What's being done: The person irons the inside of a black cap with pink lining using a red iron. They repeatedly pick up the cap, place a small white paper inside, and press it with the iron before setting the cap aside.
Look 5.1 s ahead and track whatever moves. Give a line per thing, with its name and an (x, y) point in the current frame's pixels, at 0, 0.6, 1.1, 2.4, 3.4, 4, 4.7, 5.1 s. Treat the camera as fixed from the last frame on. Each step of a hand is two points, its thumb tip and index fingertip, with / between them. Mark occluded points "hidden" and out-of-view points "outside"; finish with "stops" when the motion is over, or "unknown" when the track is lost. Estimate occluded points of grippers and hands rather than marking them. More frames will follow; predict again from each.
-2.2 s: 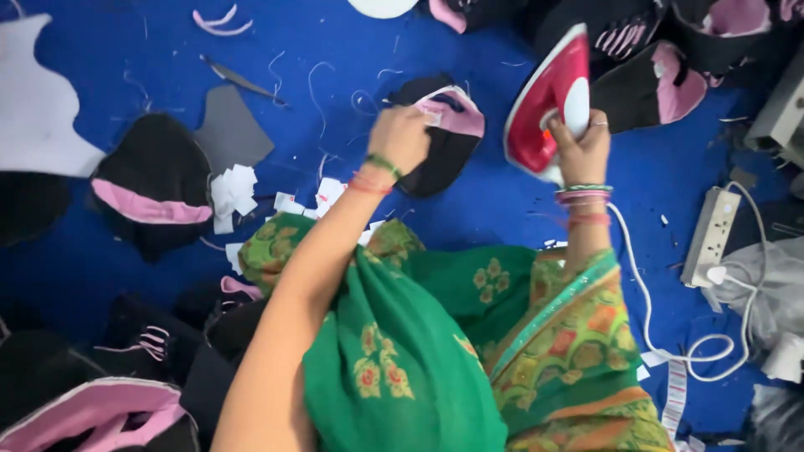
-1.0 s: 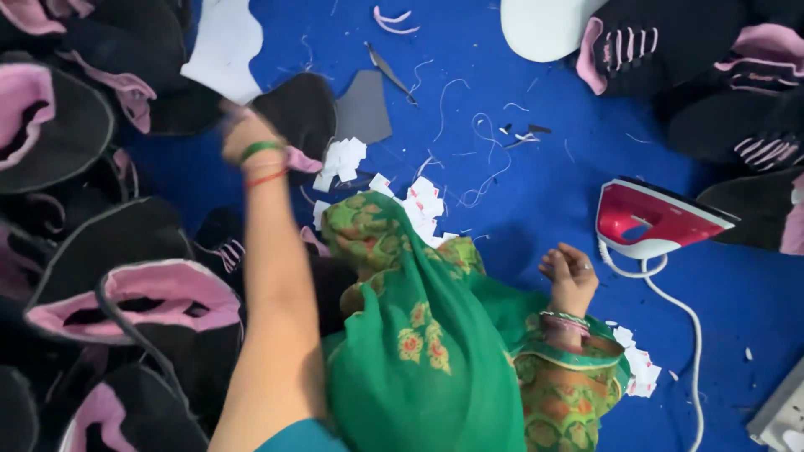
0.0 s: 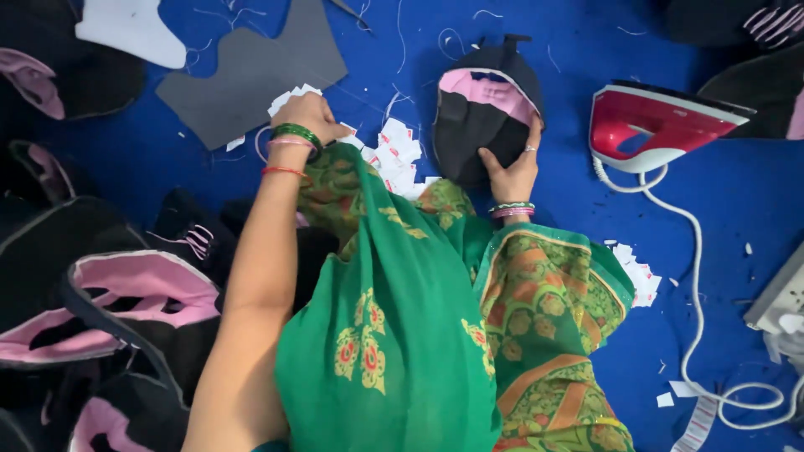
red and white iron: (656, 128) (656, 128) (656, 128) (656, 128) (656, 128) (570, 166) (535, 154) (526, 144)
black cap with pink lining: (486, 116) (503, 113) (507, 99) (501, 102) (488, 107) (475, 106) stops
small white paper label: hidden (416, 111) (504, 93) (494, 94) (495, 91) (494, 91) (494, 91) hidden
left hand: (341, 128)/(330, 120) (418, 102)/(419, 99) (505, 80)/(507, 79) (477, 126)/(488, 103) (475, 123)/(488, 92) stops
right hand: (480, 152)/(539, 113) (499, 153)/(509, 134) (477, 150)/(503, 103) (476, 153)/(500, 97) (612, 158)/(655, 164) (575, 145)/(604, 107) (515, 134)/(536, 100) (515, 117)/(525, 83)

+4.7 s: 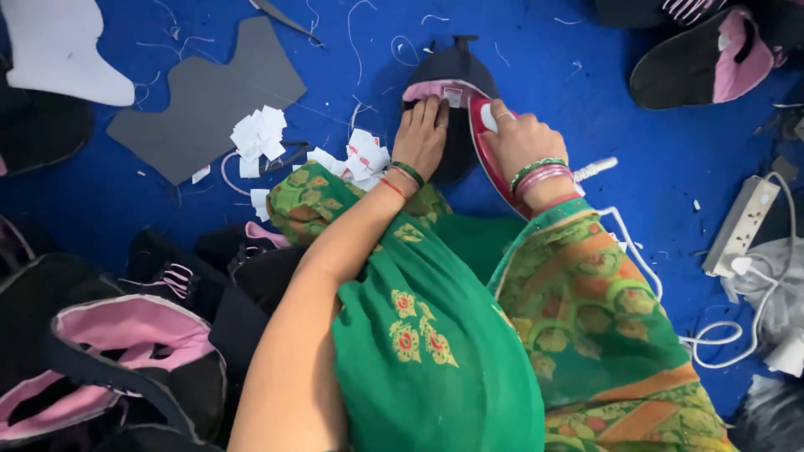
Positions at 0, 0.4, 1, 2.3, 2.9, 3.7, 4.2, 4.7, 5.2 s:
red and white iron: (505, 151) (494, 142) (496, 143) (492, 128) (620, 85) (624, 127) stops
black cap with pink lining: (132, 364) (132, 364) (132, 364) (132, 364) (132, 364) (132, 364) (87, 396) (458, 88) (495, 130)
left hand: (438, 129)/(441, 97) (440, 127)/(443, 96) (422, 126)/(419, 79) (411, 114)/(418, 65) (457, 128)/(464, 84) outside (42, 261)/(12, 252) (408, 116)/(394, 102) (448, 123)/(476, 103)
right hand: (481, 134)/(494, 101) (478, 118)/(482, 86) (480, 117)/(489, 85) (471, 107)/(488, 75) (607, 102)/(638, 90) (575, 134)/(601, 127) (554, 160)/(556, 154) (473, 166)/(476, 143) (480, 186)/(494, 171)

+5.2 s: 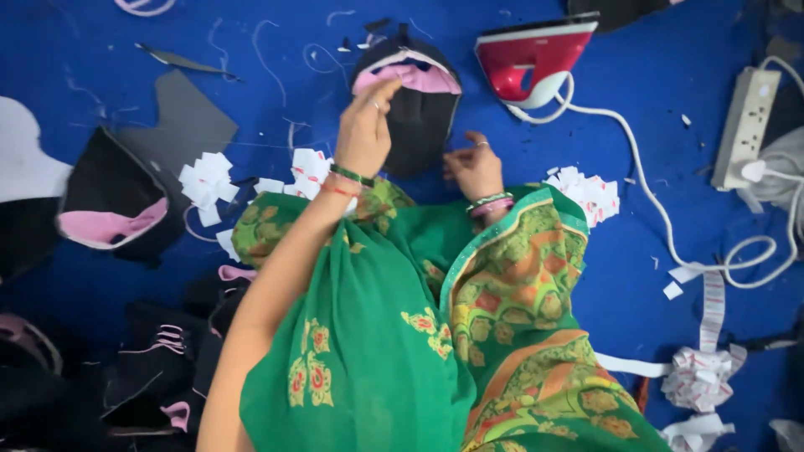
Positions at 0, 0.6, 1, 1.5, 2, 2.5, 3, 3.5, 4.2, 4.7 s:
black cap with pink lining: (407, 107) (425, 151) (437, 181) (429, 167) (461, 103) (410, 122) (411, 111) (417, 107) (408, 87) (397, 92)
small white paper label: hidden hidden hidden hidden hidden hidden hidden (313, 131) (403, 86) (401, 81)
left hand: (372, 110)/(391, 81) (365, 115)/(359, 117) (380, 159)/(385, 144) (346, 147)/(347, 98) (392, 175)/(395, 117) (185, 165)/(194, 149) (222, 176)/(223, 176) (304, 131)/(302, 123) (399, 82)/(400, 81) (394, 82)/(387, 83)
right hand: (447, 158)/(461, 138) (456, 131)/(466, 109) (492, 153)/(498, 123) (496, 198)/(476, 186) (512, 191)/(531, 151) (424, 156)/(435, 106) (433, 149)/(444, 112) (451, 141)/(457, 119) (405, 148)/(405, 100) (399, 152)/(413, 83)

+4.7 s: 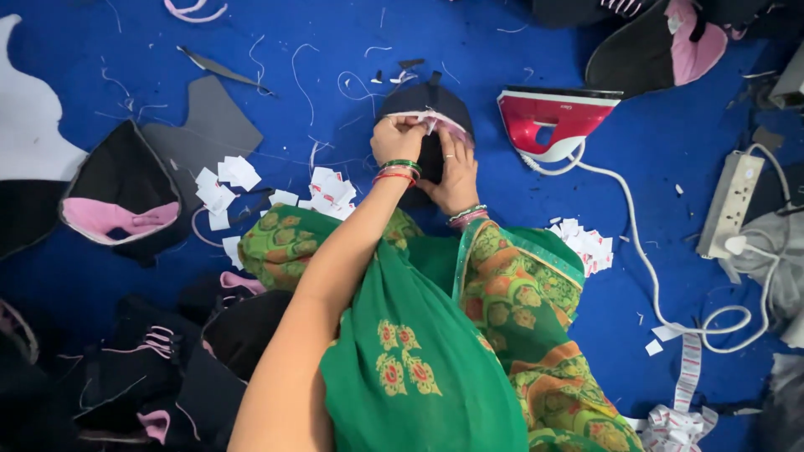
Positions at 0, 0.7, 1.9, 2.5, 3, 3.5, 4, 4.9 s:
red and white iron: (553, 122) (553, 122) (553, 122) (553, 122) (553, 122) (553, 122) (553, 122) (502, 169)
black cap with pink lining: (425, 132) (426, 138) (435, 160) (431, 143) (425, 140) (426, 138) (424, 140) (424, 151)
left hand: (424, 122)/(416, 123) (415, 151)/(421, 125) (419, 176)/(427, 140) (417, 169)/(426, 135) (412, 163)/(422, 125) stops
right hand: (418, 187)/(442, 126) (423, 190)/(430, 128) (433, 198)/(438, 140) (430, 187)/(437, 131) (430, 163)/(438, 125) (430, 159)/(431, 124) (429, 167)/(431, 129) (496, 171)/(504, 128)

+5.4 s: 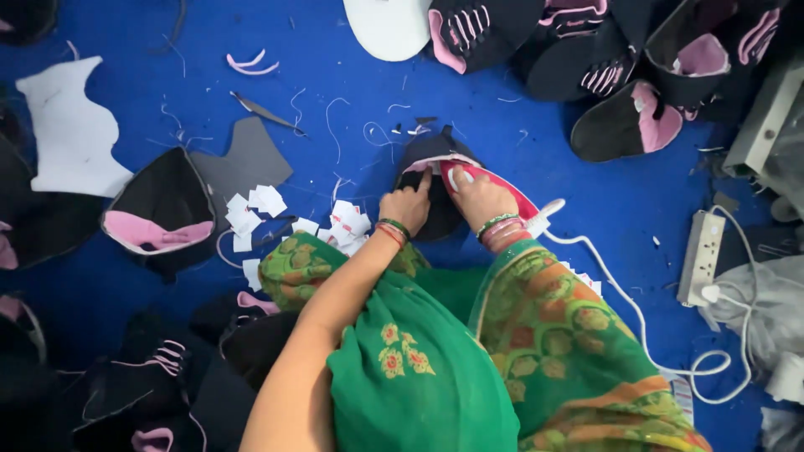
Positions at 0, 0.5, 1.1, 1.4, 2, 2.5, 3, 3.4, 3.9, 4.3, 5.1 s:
red and white iron: (490, 195) (478, 198) (467, 199) (464, 198) (446, 180) (463, 192) (505, 222) (551, 135) (546, 156) (568, 156) (568, 156)
black cap with pink lining: (436, 182) (435, 179) (434, 180) (432, 178) (429, 161) (427, 160) (433, 176) (431, 169) (457, 169) hidden hidden
black cap with pink lining: (161, 211) (161, 211) (161, 211) (161, 211) (161, 211) (161, 211) (161, 211) (161, 211) (161, 211) (161, 211) (435, 190)
left hand: (425, 195)/(430, 163) (424, 197)/(429, 164) (417, 199)/(425, 172) (411, 202)/(424, 168) (401, 186)/(409, 151) (399, 191)/(409, 152) (399, 185)/(410, 149) (438, 192)/(435, 155) (444, 130)/(450, 113) outside (419, 137)/(433, 128)
right hand: (455, 189)/(461, 166) (453, 181)/(464, 158) (450, 178)/(456, 151) (448, 178)/(452, 153) (437, 163)/(443, 137) (444, 181)/(449, 152) (481, 188)/(489, 165) (542, 147)/(563, 141) (525, 175)/(545, 171) (511, 200)/(514, 196) (461, 229)/(456, 211)

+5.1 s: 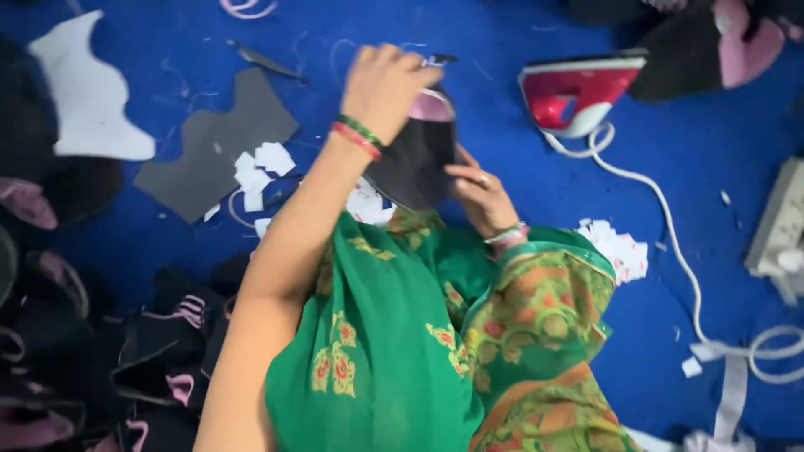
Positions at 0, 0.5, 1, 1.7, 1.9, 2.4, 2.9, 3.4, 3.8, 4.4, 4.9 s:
black cap with pink lining: (412, 144) (437, 141) (446, 146) (455, 147) (452, 150) (455, 159) (455, 159) (458, 161) (502, 94) (502, 133) (482, 130)
left hand: (407, 81)/(424, 70) (412, 160)/(401, 124) (406, 153)/(421, 123) (431, 199)/(456, 151) (427, 198)/(458, 155) (387, 146)/(398, 131) (333, 136)/(346, 126) (422, 172)/(410, 147) (416, 123)/(419, 107) (438, 128)/(424, 8) (419, 159)/(434, 161)
right hand: (457, 188)/(453, 168) (444, 189)/(482, 144) (436, 201)/(448, 157) (632, 289)/(635, 286) (616, 280)/(624, 276) (634, 278)/(639, 277) (623, 261)/(631, 259) (480, 181)/(482, 179) (533, 146)/(536, 128) (588, 149)/(573, 102) (524, 163)/(519, 149)

